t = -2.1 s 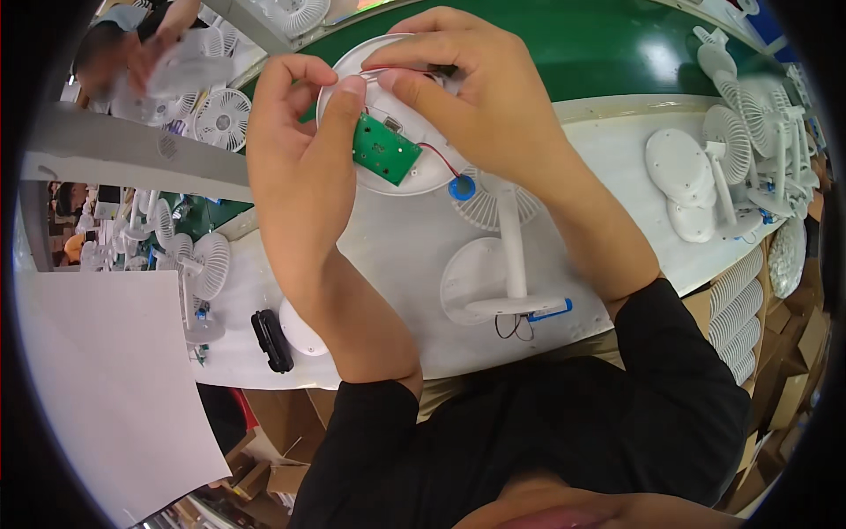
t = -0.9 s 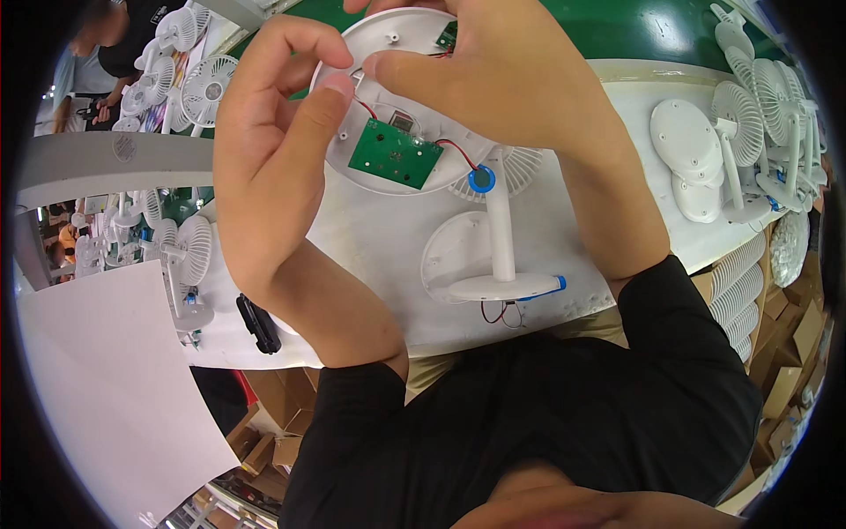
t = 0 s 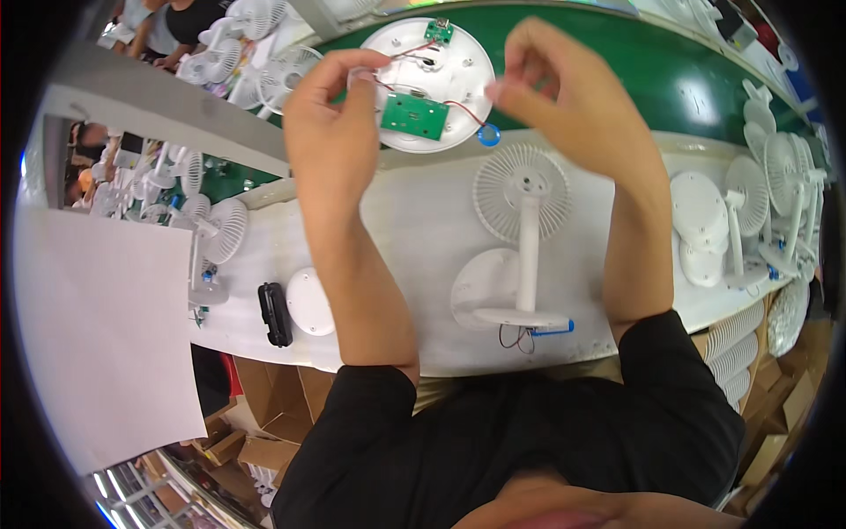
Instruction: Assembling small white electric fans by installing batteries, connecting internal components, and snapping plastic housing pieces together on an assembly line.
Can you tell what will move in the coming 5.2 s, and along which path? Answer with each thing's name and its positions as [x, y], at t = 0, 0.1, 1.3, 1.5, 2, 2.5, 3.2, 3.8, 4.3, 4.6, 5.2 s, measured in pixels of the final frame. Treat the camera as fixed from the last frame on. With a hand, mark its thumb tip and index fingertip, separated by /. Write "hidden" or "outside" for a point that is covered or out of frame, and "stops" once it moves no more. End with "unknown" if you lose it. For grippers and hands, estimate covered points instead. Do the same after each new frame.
white desk fan: [426, 86] [415, 79] [435, 77] [435, 78] [411, 75] [424, 91] [370, 142] [220, 423] [338, 455] [434, 481] [454, 475]
blue cylindrical battery: [488, 134] [486, 129] [437, 50] [438, 62] [404, 66] [421, 92] [248, 289] [178, 439] [326, 459] [433, 481] [454, 476]
white fan with open base and dangling battery: [527, 245] [527, 245] [527, 245] [527, 245] [527, 245] [527, 245] [527, 245] [527, 245] [561, 247] [443, 311] [317, 302]
white desk fan: hidden hidden hidden hidden [647, 43] [627, 21] [623, 83] [374, 322] [394, 309] stops
left hand: [364, 83]/[386, 68] [355, 84]/[375, 68] [384, 83]/[392, 60] [386, 83]/[395, 54] [373, 75]/[368, 57] [372, 80]/[372, 67] [256, 79]/[259, 66] [180, 479]/[166, 447] [302, 474]/[296, 462] [401, 478]/[399, 474] [424, 472]/[428, 468]
right hand: [499, 100]/[511, 76] [490, 119]/[499, 85] [488, 52]/[477, 39] [485, 54]/[483, 44] [460, 60]/[458, 51] [617, 31]/[636, 26] [655, 81]/[628, 70] [407, 343]/[408, 297] [608, 275]/[601, 265] [453, 399]/[481, 359] [308, 357]/[317, 342]

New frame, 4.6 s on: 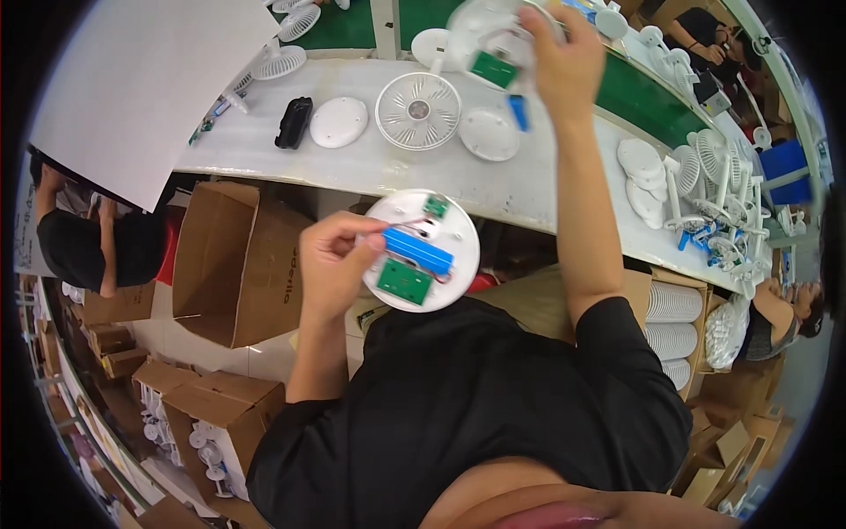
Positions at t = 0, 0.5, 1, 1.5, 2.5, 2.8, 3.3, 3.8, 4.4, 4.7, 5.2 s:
white desk fan: [420, 249] [434, 274] [450, 260] [428, 188] [454, 199] [476, 204] [462, 163] [471, 181] [459, 206] [456, 207] [499, 183]
blue cylindrical battery: [418, 250] [433, 277] [445, 261] [422, 182] [464, 207] [483, 213] hidden hidden hidden hidden hidden
white fan with open base and dangling battery: [496, 40] [367, 68] [518, 48] [578, 126] [580, 153] stops
white round base cover: [489, 134] [489, 134] [489, 134] [489, 134] [554, 211] [583, 255] [513, 215] [501, 222] [490, 236] [485, 240] [490, 207]
left hand: [377, 240]/[381, 225] [397, 263]/[407, 251] [410, 245]/[419, 233] [375, 176]/[385, 157] [423, 201]/[405, 157] [437, 213]/[418, 169] [429, 221]/[417, 184] [450, 243]/[430, 190] [450, 250]/[434, 201] [449, 251]/[443, 213] [411, 150]/[458, 168]
right hand: [522, 17]/[531, 22] [337, 96]/[352, 90] [570, 26]/[563, 38] [569, 152]/[572, 135] [568, 223]/[583, 195] [609, 252]/[625, 208] [528, 216]/[543, 176] [513, 238]/[532, 191] [499, 256]/[517, 203] [489, 254]/[494, 205] [492, 242]/[511, 186]

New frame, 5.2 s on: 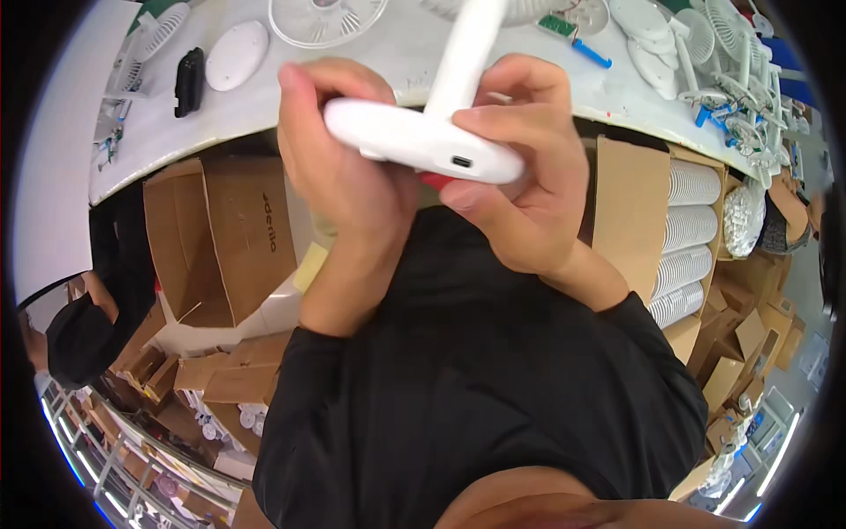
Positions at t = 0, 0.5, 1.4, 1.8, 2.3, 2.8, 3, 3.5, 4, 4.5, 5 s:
white desk fan: [456, 79] [537, 100] [526, 113] [545, 111] outside outside hidden hidden hidden hidden hidden
white fan with open base and dangling battery: [571, 16] [571, 16] [571, 16] [571, 16] [571, 16] [571, 16] [571, 16] outside outside outside hidden
white desk fan: [326, 16] [326, 16] [326, 16] [326, 16] [326, 16] [326, 16] [326, 16] outside [347, 20] outside outside
white round base cover: [420, 152] [430, 169] [394, 200] [373, 182] [406, 98] outside outside stops
left hand: [278, 90]/[365, 85] [331, 114]/[434, 92] [226, 111]/[370, 95] [224, 101]/[374, 62] [235, 54]/[298, 18] [275, 35]/[266, 30] outside [281, 95]/[297, 63] [264, 107]/[285, 73] [298, 46]/[319, 31] [315, 21]/[328, 8]
right hand: [445, 199]/[457, 98] [454, 192]/[393, 82] [421, 221]/[375, 73] [412, 247]/[377, 66] [428, 144]/[393, 26] outside outside outside outside outside [734, 6]/outside

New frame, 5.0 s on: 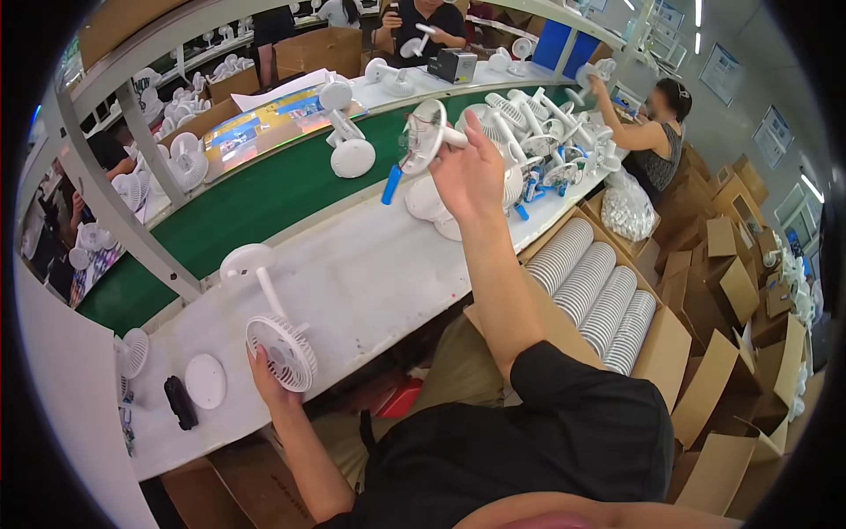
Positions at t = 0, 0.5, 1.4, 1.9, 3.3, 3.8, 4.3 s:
white fan with open base and dangling battery: [456, 140] [401, 158] [377, 224] [377, 225] [367, 201] [356, 255] [384, 290]
white desk fan: [274, 317] [280, 311] [278, 317] [282, 318] [276, 316] [304, 307] [310, 359]
left hand: [255, 344]/[258, 329] [259, 345]/[259, 328] [260, 354]/[258, 337] [261, 354]/[260, 337] [256, 351]/[253, 332] [280, 343]/[279, 316] [283, 390]/[289, 369]
right hand: [463, 132]/[464, 110] [416, 171]/[435, 138] [349, 258]/[362, 213] [349, 259]/[359, 215] [356, 227]/[376, 183] [373, 180]/[423, 152] [385, 226]/[442, 201]

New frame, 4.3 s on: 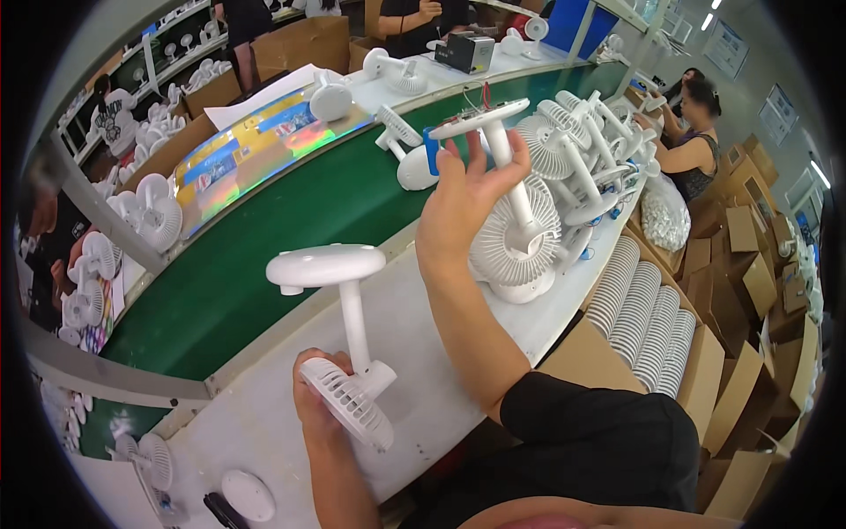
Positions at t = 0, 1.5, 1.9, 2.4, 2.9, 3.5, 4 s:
white fan with open base and dangling battery: [513, 192] [455, 133] [410, 127] [402, 144] [412, 141] [364, 200] [368, 207]
white desk fan: [352, 341] [338, 318] [288, 359] [324, 364] [317, 375] [317, 387] [294, 369]
left hand: [315, 386]/[321, 358] [295, 360]/[294, 338] [266, 399]/[265, 372] [288, 408]/[291, 380] [299, 446]/[285, 392] [291, 436]/[288, 405] [288, 423]/[289, 397]
right hand: [445, 159]/[509, 129] [429, 141]/[466, 91] [393, 148]/[422, 80] [392, 173]/[411, 101] [470, 131]/[418, 72] [403, 208]/[366, 138] [360, 255]/[332, 235]

